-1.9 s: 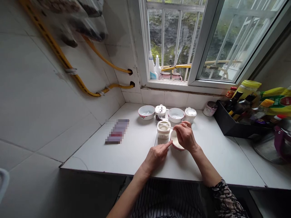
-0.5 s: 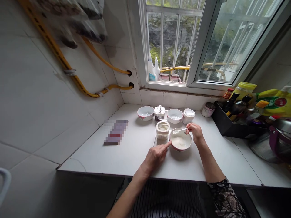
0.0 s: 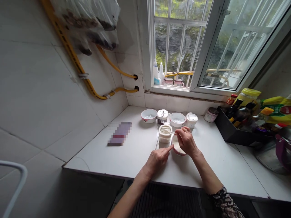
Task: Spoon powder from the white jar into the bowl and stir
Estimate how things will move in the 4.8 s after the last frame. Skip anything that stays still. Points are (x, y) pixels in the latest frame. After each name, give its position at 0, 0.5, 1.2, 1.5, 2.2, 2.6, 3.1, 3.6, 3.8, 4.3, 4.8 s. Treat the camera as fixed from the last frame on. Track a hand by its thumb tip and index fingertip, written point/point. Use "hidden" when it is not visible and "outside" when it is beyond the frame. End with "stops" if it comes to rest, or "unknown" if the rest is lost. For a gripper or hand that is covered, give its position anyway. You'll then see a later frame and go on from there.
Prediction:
small white plastic spoon: (171, 133) (182, 136) (183, 140) (181, 139) (182, 133) (170, 130) (182, 135) (182, 137) (184, 136) (182, 131) (173, 128)
right hand: (178, 133)/(175, 135) (189, 132)/(188, 132) (188, 137)/(186, 138) (186, 136)/(185, 138) (189, 130)/(188, 130) (178, 133)/(173, 134) (189, 131)/(188, 132) (188, 133)/(187, 134) (190, 132)/(189, 133) (189, 129)/(188, 129) (181, 131)/(177, 132)

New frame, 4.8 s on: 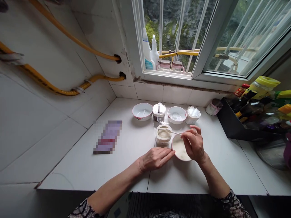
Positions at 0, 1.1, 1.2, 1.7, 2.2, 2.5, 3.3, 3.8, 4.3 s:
small white plastic spoon: (175, 133) (184, 139) (185, 139) (175, 131) (185, 137) (189, 143) (187, 137) (171, 137) (182, 132)
left hand: (169, 156)/(176, 152) (168, 157)/(175, 154) (169, 158)/(176, 155) (170, 160)/(177, 156) (170, 161)/(179, 158) stops
right hand: (184, 137)/(180, 139) (192, 135)/(190, 135) (192, 134)/(191, 135) (185, 132)/(183, 133) (195, 135)/(192, 137) (195, 138)/(193, 142) (195, 133)/(194, 133) (181, 140)/(176, 142) (192, 131)/(190, 131)

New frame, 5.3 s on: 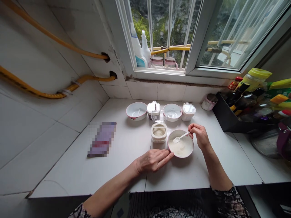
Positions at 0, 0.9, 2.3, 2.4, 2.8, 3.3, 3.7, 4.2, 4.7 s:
small white plastic spoon: (182, 136) (176, 130) (170, 127) (167, 132) (176, 129) (178, 139) (181, 136) (176, 126) (174, 129)
right hand: (191, 130)/(189, 131) (187, 129)/(185, 129) (180, 130)/(178, 130) (176, 134)/(172, 136) (186, 128)/(185, 128) (185, 135)/(183, 138) (189, 131)/(188, 132) (186, 126)/(185, 126) (185, 132)/(182, 132)

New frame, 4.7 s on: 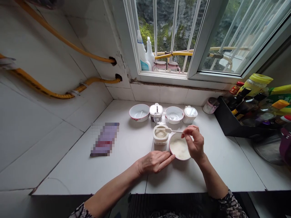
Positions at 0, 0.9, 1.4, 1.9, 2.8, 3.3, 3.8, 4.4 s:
small white plastic spoon: (176, 131) (182, 139) (174, 129) (175, 131) (180, 139) (179, 129) (174, 131) (181, 143)
right hand: (186, 134)/(183, 135) (191, 134)/(189, 134) (184, 130)/(183, 130) (185, 131)/(184, 131) (189, 134)/(187, 134) (188, 129)/(187, 128) (185, 133)/(183, 133) (186, 139)/(185, 141)

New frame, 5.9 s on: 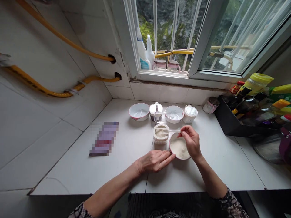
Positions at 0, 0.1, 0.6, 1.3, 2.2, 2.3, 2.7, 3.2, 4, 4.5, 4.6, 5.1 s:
small white plastic spoon: (173, 131) (175, 130) (179, 141) (183, 135) (180, 131) (182, 135) (179, 141) (182, 138) (173, 131) (183, 141) (180, 144) (182, 140)
right hand: (182, 131)/(181, 131) (184, 129)/(184, 129) (186, 137)/(184, 140) (191, 131)/(191, 131) (189, 130)/(188, 130) (191, 131)/(190, 131) (186, 137)/(184, 138) (191, 133)/(190, 134) (182, 134)/(180, 134) (189, 136)/(188, 137) (187, 138)/(185, 141) (190, 134)/(189, 135)

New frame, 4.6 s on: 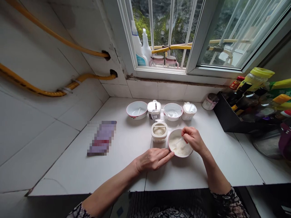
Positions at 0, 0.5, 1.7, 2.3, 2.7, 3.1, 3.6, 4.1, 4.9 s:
small white plastic spoon: (179, 142) (181, 138) (173, 128) (180, 140) (181, 137) (182, 133) (168, 132) (179, 127) (181, 138)
right hand: (185, 136)/(184, 139) (189, 132)/(188, 133) (183, 127)/(181, 127) (185, 133)/(185, 137) (189, 131)/(187, 132) (191, 128)/(190, 128) (176, 135)/(171, 137) (188, 126)/(187, 125) (188, 133)/(186, 134)

